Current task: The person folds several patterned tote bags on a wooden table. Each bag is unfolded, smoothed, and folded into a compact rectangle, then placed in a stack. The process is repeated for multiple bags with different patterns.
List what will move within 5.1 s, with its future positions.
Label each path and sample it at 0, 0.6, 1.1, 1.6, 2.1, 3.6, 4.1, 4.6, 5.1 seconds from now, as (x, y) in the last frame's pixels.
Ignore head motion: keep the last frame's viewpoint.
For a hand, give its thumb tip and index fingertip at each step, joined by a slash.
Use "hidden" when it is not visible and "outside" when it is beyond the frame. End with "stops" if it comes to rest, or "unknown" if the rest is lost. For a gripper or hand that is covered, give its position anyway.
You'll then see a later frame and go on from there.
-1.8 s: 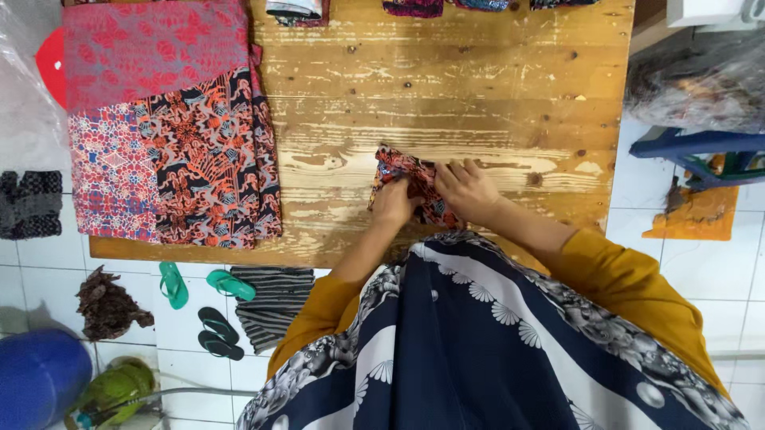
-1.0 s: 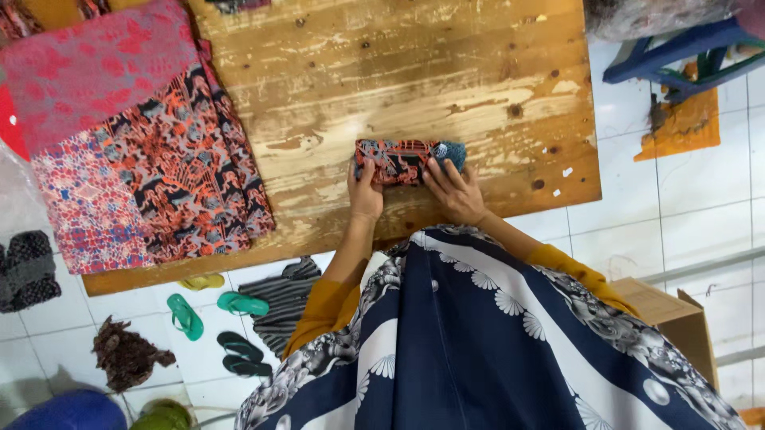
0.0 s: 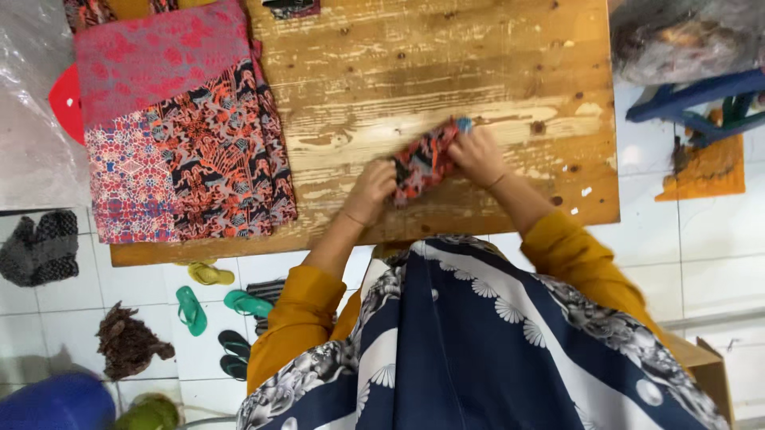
folded orange and black patterned tote bag: (426, 160) (424, 175) (424, 188) (430, 194) (420, 177) (439, 132) (426, 160) (431, 111) (421, 74)
left hand: (382, 187)/(387, 188) (402, 195)/(396, 164) (402, 206)/(402, 191) (407, 204)/(406, 192) (395, 171)/(392, 165) (430, 179)/(422, 126) (411, 200)/(417, 172) (429, 133)/(398, 103) (435, 107)/(404, 68)
right hand: (452, 161)/(454, 150) (456, 179)/(452, 158) (456, 197)/(451, 177) (460, 190)/(463, 180) (452, 168)/(457, 164) (431, 151)/(441, 137) (425, 135)/(424, 134) (431, 93)/(427, 94) (416, 46)/(417, 50)

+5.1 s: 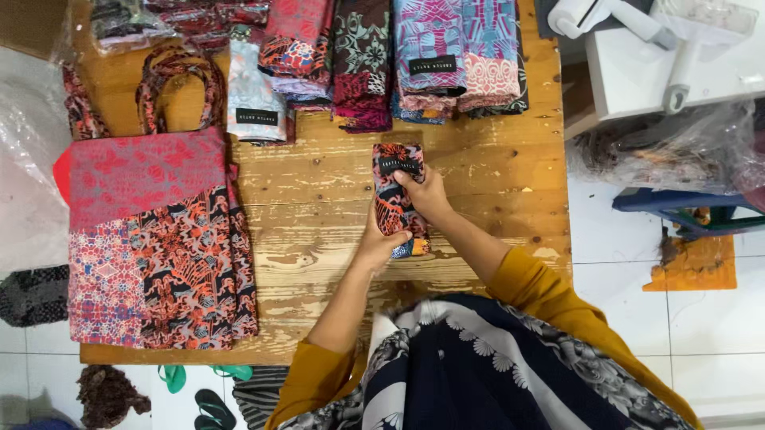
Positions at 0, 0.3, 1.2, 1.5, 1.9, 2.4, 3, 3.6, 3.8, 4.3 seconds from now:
folded orange and black patterned tote bag: (400, 199) (402, 199) (382, 201) (385, 208) (380, 206) (381, 173) (412, 8) (422, 12) (413, 16) hidden
bunch of folded blue and pink tote bags: (430, 50) (430, 50) (463, 28) (457, 30) (470, 30) (591, 49) (475, 221) (519, 163) (486, 37) outside
left hand: (411, 234)/(385, 192) (409, 234)/(384, 191) (391, 237)/(363, 200) (393, 242)/(369, 205) (387, 239)/(360, 207) (393, 212)/(366, 172) (428, 65)/(385, 21) (423, 62)/(393, 28) (435, 86)/(422, 61) (413, 111)/(404, 94)
right hand: (397, 175)/(399, 175) (404, 172)/(408, 159) (486, 49)/(478, 56) (468, 42)/(466, 48) (498, 40)/(485, 42) (611, 109)/(589, 84) (506, 241)/(490, 210) (560, 188)/(530, 158) (522, 89)/(510, 51) (454, 30)/(458, 4)

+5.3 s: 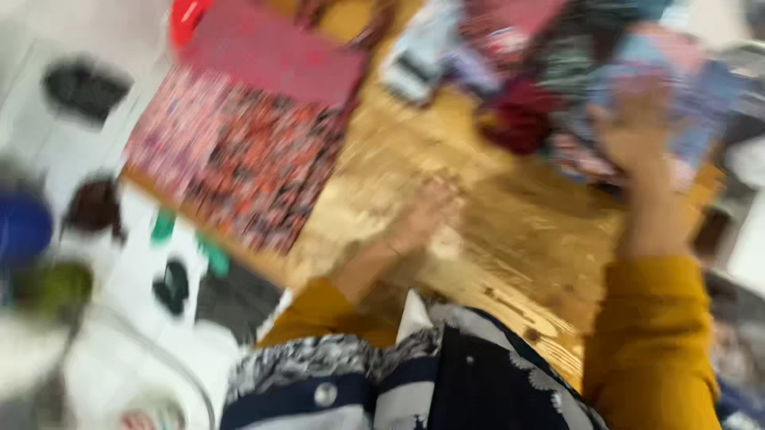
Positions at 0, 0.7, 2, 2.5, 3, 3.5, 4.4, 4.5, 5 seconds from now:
pink and orange patchwork tote bag: (245, 119) (210, 130) (209, 142) (191, 129) (209, 146) (336, 106) (457, 302) (449, 286) (445, 269)
left hand: (440, 218)/(456, 198) (260, 235)/(265, 229) (211, 173)/(208, 175) (215, 189)/(236, 198) (174, 149)/(192, 143) (175, 44)/outside (384, 261)/(391, 237) (386, 250)/(392, 224) (392, 128)/(388, 110)
right hand: (593, 115)/(623, 80) (324, 150)/(333, 152) (322, 170)/(324, 169) (309, 169)/(309, 172) (311, 217)/(315, 206) (584, 140)/(581, 141) (502, 300)/(518, 281) (500, 278)/(523, 258) (501, 331)/(494, 309)

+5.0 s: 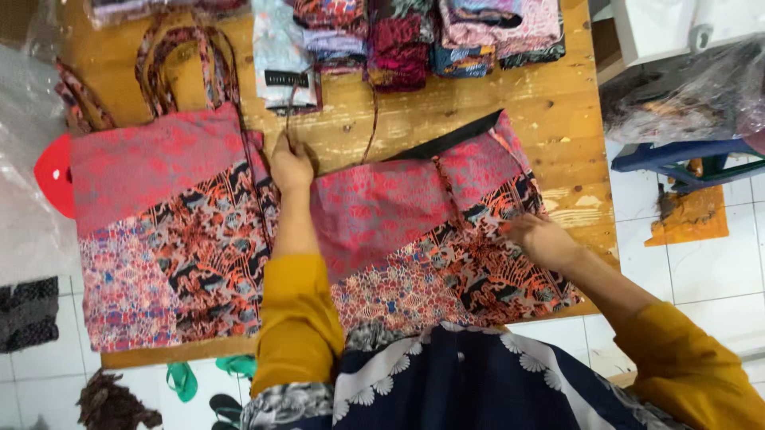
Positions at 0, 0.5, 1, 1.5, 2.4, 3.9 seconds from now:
pink and orange patchwork tote bag: (430, 233) (418, 247) (419, 228) (425, 232) (400, 222) (432, 221)
left hand: (300, 142)/(284, 129) (273, 222)/(278, 206) (304, 182)/(311, 174) (276, 221)/(291, 211) (336, 330)/(347, 302) (317, 243)/(314, 236)
right hand: (521, 244)/(501, 230) (475, 260)/(469, 245) (368, 132)/(373, 121) (433, 224)/(406, 208) (535, 307)/(511, 285) (504, 149)/(512, 145)

